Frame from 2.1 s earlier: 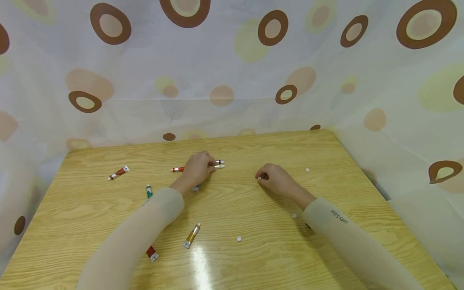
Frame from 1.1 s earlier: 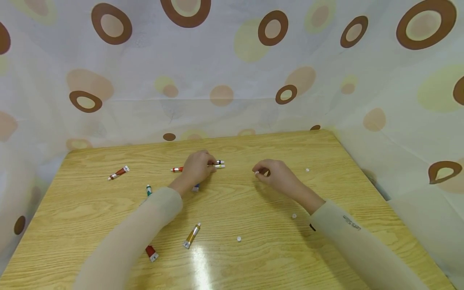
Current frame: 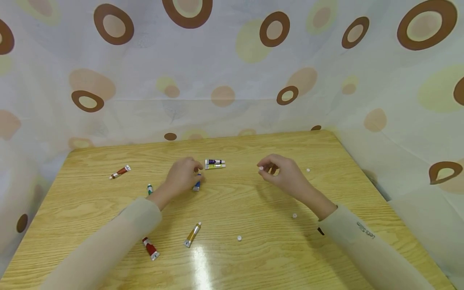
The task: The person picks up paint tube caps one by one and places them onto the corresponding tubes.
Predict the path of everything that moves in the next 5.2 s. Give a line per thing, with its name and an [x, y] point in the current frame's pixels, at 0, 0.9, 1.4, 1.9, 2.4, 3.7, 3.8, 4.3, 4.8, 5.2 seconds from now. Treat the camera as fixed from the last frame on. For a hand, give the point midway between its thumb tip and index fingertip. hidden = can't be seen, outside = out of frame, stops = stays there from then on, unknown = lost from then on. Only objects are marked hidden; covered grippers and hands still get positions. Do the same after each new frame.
blue paint tube: [197, 185] [199, 183] [200, 180] [204, 180] [212, 182] [223, 187] stops
small white cap: [261, 168] [260, 172] [260, 172] [260, 174] [255, 177] [237, 187] stops
left hand: [210, 174] [205, 183] [207, 181] [211, 182] [217, 184] [229, 188] stops
right hand: [263, 169] [262, 172] [261, 171] [263, 175] [258, 178] [242, 187] stops

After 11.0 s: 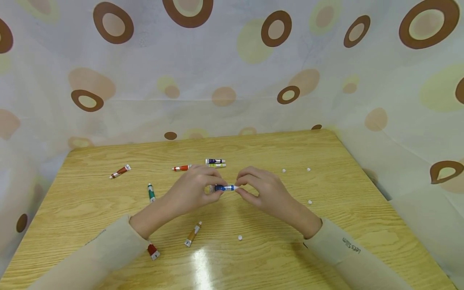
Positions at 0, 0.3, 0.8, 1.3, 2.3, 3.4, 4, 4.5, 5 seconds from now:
blue paint tube: [223, 188] [223, 189] [224, 187] [226, 185] [214, 169] [216, 169] stops
small white cap: [236, 188] [236, 187] [237, 186] [237, 183] [224, 168] stops
left hand: [230, 189] [231, 188] [231, 187] [232, 184] [222, 170] stops
right hand: [241, 186] [242, 186] [242, 186] [242, 184] [246, 191] [245, 221] [245, 234] stops

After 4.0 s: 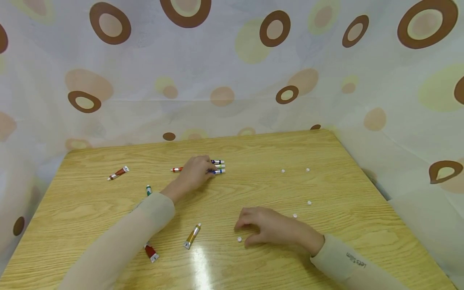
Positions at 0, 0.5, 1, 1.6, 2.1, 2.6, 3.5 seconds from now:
small white cap: [239, 239] [240, 239] [240, 240] [242, 237] [244, 226] [247, 214] [250, 207]
left hand: [222, 172] [222, 172] [222, 171] [221, 171] [215, 168] [201, 165] [189, 169]
right hand: [244, 235] [244, 238] [244, 239] [246, 235] [249, 225] [251, 214] [252, 206]

